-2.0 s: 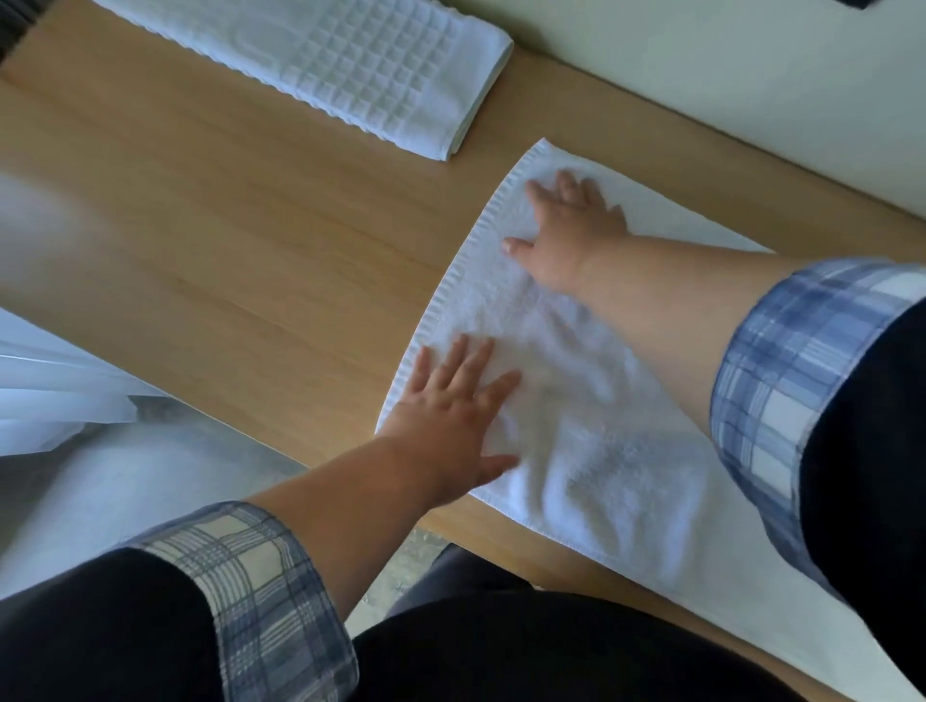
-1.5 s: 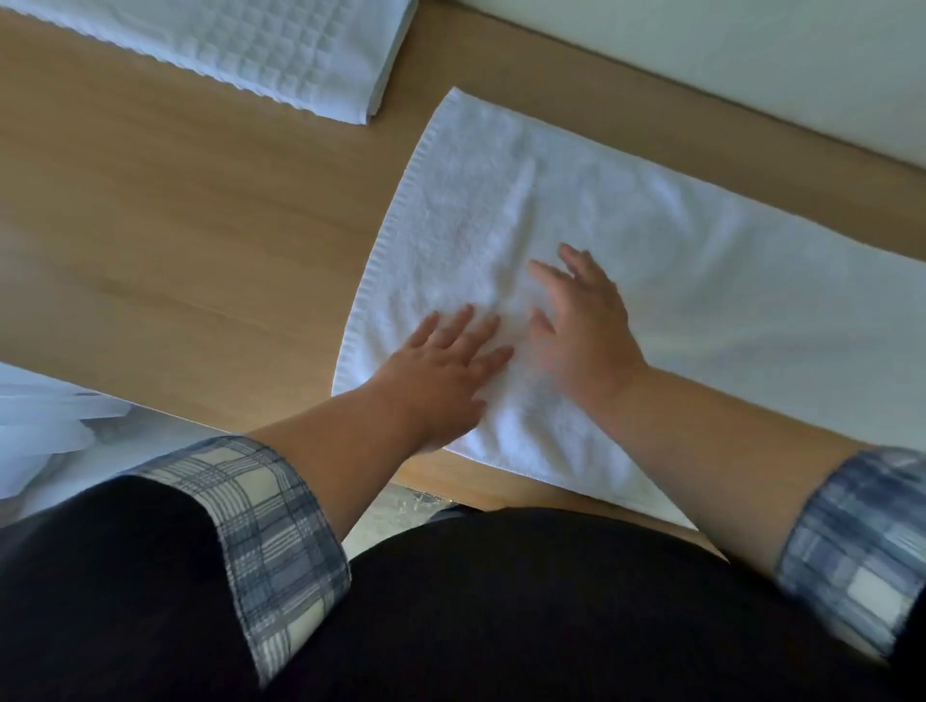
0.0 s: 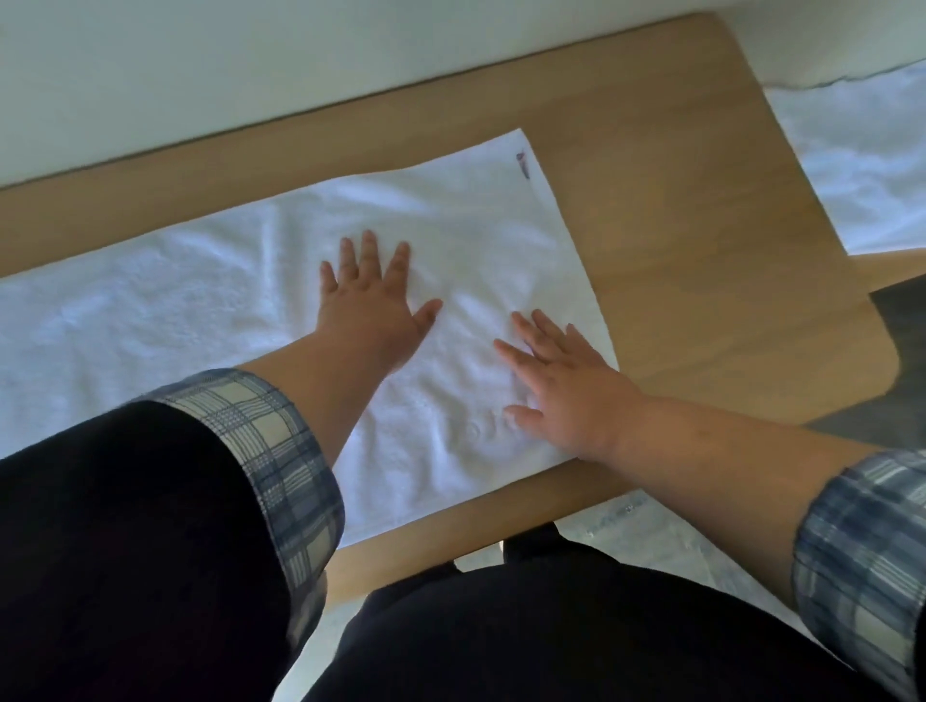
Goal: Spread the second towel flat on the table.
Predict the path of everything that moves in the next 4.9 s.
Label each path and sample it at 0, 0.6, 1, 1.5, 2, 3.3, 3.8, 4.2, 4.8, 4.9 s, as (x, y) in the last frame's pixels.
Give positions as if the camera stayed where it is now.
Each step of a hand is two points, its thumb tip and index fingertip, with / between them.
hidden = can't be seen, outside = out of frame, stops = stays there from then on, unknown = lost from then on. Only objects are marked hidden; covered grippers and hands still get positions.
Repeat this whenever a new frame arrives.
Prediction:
white hotel towel: (246, 333) (310, 316) (346, 369) (316, 359) (252, 362) (246, 387) (278, 382) (298, 378) (345, 361) (346, 357)
left hand: (435, 297)/(401, 238) (565, 258)/(539, 206) (511, 445)/(470, 386) (315, 486)/(253, 448) (153, 516)/(89, 477) (194, 404)/(174, 342) (366, 421)/(342, 355) (530, 423)/(510, 357) (653, 453)/(630, 370) (649, 450)/(628, 381)
right hand: (504, 405)/(498, 334) (599, 418)/(573, 350) (528, 405)/(489, 355) (358, 467)/(339, 407) (188, 487)/(183, 417) (239, 400)/(246, 339) (371, 324)/(373, 270) (406, 280)/(399, 230) (506, 241)/(499, 184) (523, 216)/(521, 166)

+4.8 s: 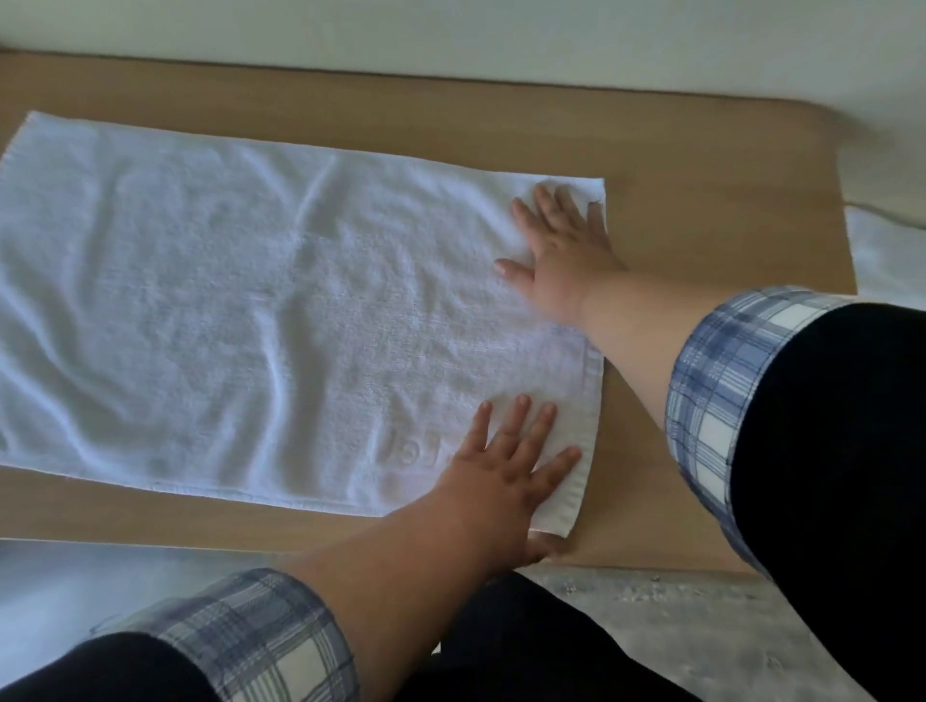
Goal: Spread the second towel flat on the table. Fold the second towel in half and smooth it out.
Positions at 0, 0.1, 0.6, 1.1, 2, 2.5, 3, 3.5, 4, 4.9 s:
white hotel towel: (289, 311) (291, 308) (287, 302) (205, 316) outside (31, 311) (88, 302) (47, 281) (79, 284) (57, 293)
left hand: (566, 532)/(577, 435) (565, 527)/(574, 446) (529, 465)/(581, 433) (283, 407)/(298, 407) outside outside outside outside (13, 281)/outside (13, 472)/outside
right hand: (503, 257)/(521, 200) (529, 238)/(547, 188) (595, 264)/(613, 232) (473, 188)/(459, 126) outside outside (72, 210)/(112, 154) (20, 303)/(49, 242) (49, 257)/(62, 214) (214, 438)/(230, 344)

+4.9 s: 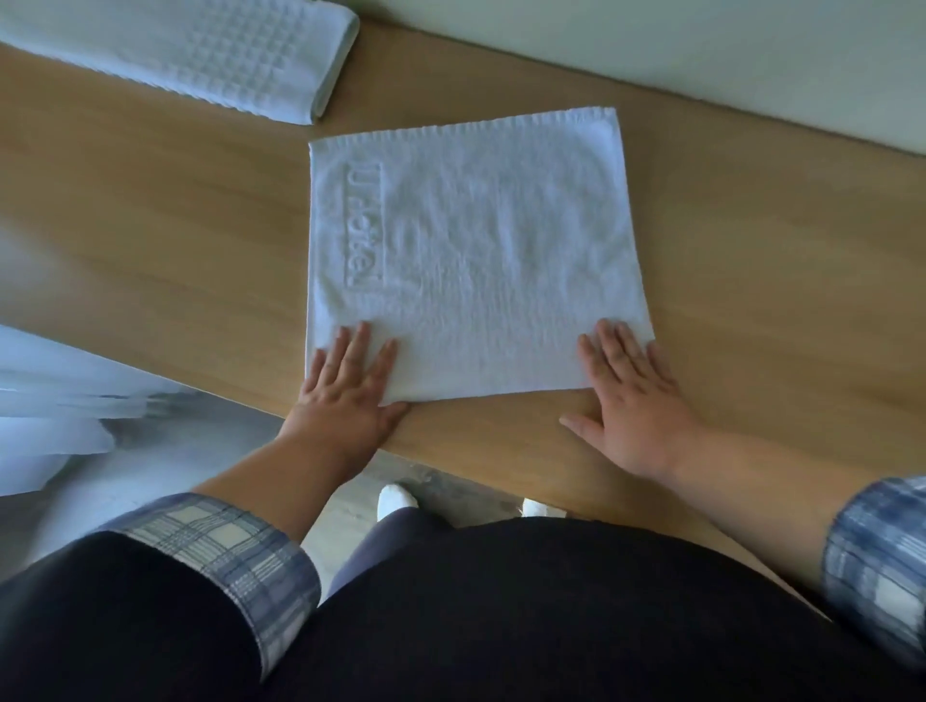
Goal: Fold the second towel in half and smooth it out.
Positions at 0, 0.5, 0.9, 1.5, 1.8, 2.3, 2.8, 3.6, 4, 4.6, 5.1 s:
white hotel towel: (475, 258) (455, 290) (411, 340) (445, 252) (476, 235) (482, 210) (492, 217) (491, 224) (488, 224) (488, 233) (493, 231)
left hand: (405, 397)/(386, 336) (281, 361)/(346, 318) (229, 362)/(305, 341) (302, 149)/(304, 162) (355, 140)/(348, 157) (412, 260)/(422, 204) (467, 325)/(489, 261) (464, 331)/(487, 262) (454, 261)/(463, 220) (363, 263)/(332, 224) (373, 256)/(364, 292)
right hand: (563, 410)/(590, 332) (599, 431)/(597, 385) (590, 488)/(587, 492) (675, 273)/(668, 284) (664, 241)/(666, 240) (614, 305)/(654, 272) (513, 311)/(551, 267) (523, 252)/(545, 215) (511, 293)/(518, 247) (636, 332)/(670, 320) (594, 310)/(592, 334)

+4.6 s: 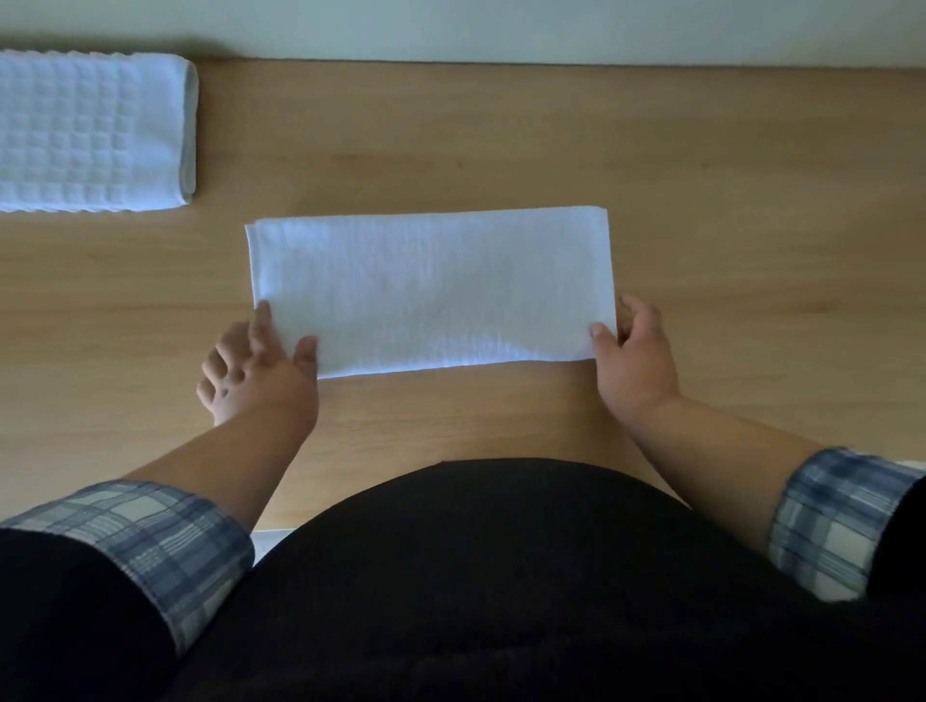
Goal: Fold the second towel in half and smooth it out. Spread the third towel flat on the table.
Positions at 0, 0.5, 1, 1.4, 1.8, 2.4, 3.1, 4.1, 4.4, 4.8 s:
white hotel towel: (434, 290) (437, 284) (375, 262) outside outside outside outside outside hidden hidden
left hand: (305, 339)/(254, 307) (314, 331)/(317, 366) (228, 279)/(244, 288) outside outside outside outside (613, 456)/(644, 330) outside outside
right hand: (597, 323)/(622, 299) (553, 315)/(557, 337) (524, 282)/(530, 260) (278, 196)/(310, 169) outside (133, 151)/(144, 147) (114, 151)/(129, 83) outside outside outside

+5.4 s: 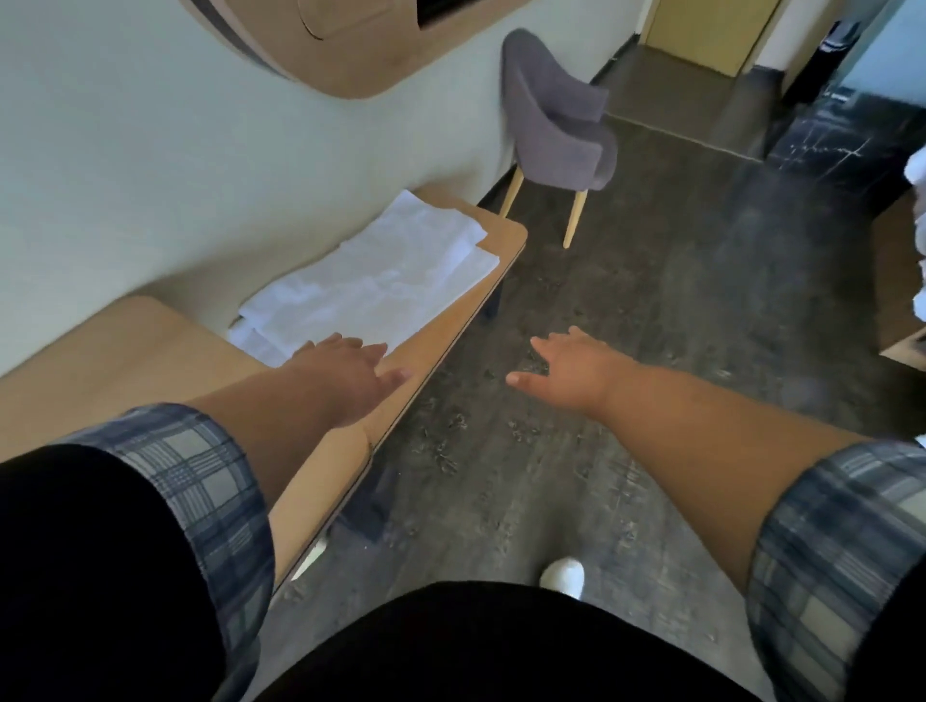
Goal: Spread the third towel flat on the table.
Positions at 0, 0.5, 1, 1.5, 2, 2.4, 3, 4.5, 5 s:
white hotel towel: (369, 279) (369, 279) (369, 279) (369, 279) (377, 266) (379, 246) (407, 132) outside outside
left hand: (410, 365)/(381, 340) (427, 311)/(388, 311) (429, 307)/(403, 289) (353, 267)/(331, 258) (332, 265)/(317, 266) (346, 259)/(332, 255) (351, 153)/(345, 163) unknown
right hand: (507, 374)/(536, 333) (488, 283)/(477, 249) (472, 265)/(457, 250) (381, 254)/(370, 239) (374, 269)/(365, 250) (364, 245)/(360, 235) (367, 142)/(357, 137) outside outside

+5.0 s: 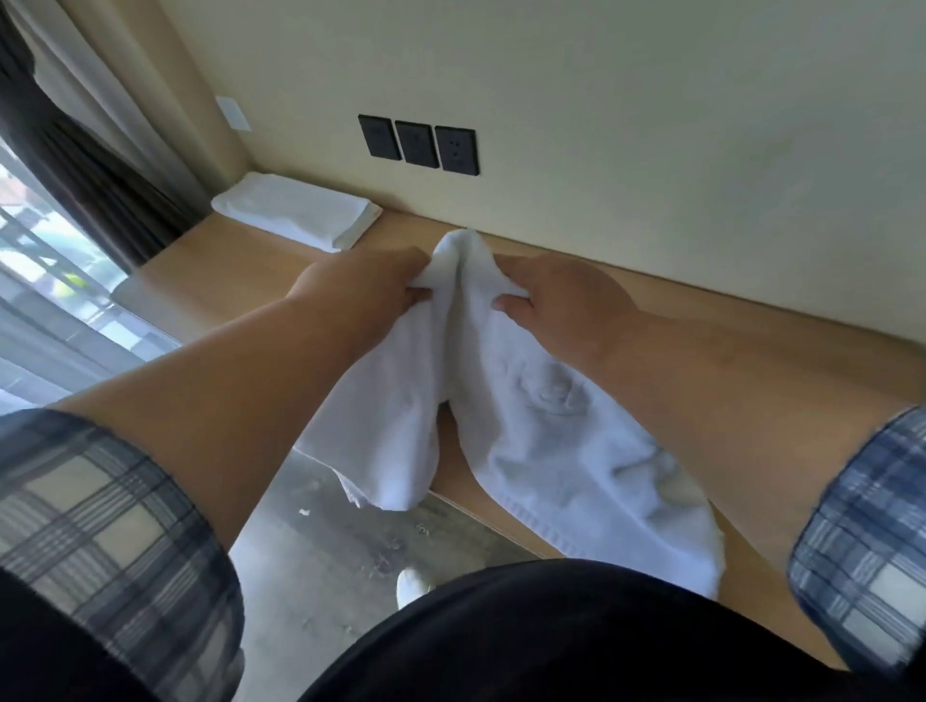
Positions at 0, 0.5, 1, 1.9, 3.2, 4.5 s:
white hotel towel: (485, 384) (465, 371) (507, 394) (605, 394) (567, 377) (454, 338)
left hand: (422, 287)/(417, 277) (455, 311)/(478, 251) (499, 317)/(508, 313) (684, 336)/(690, 323) (471, 365)/(470, 323) (346, 334)/(348, 334)
right hand: (498, 296)/(486, 259) (522, 324)/(528, 308) (575, 381)/(591, 375) (752, 384)/(755, 382) (535, 364)/(545, 341) (386, 293)/(398, 275)

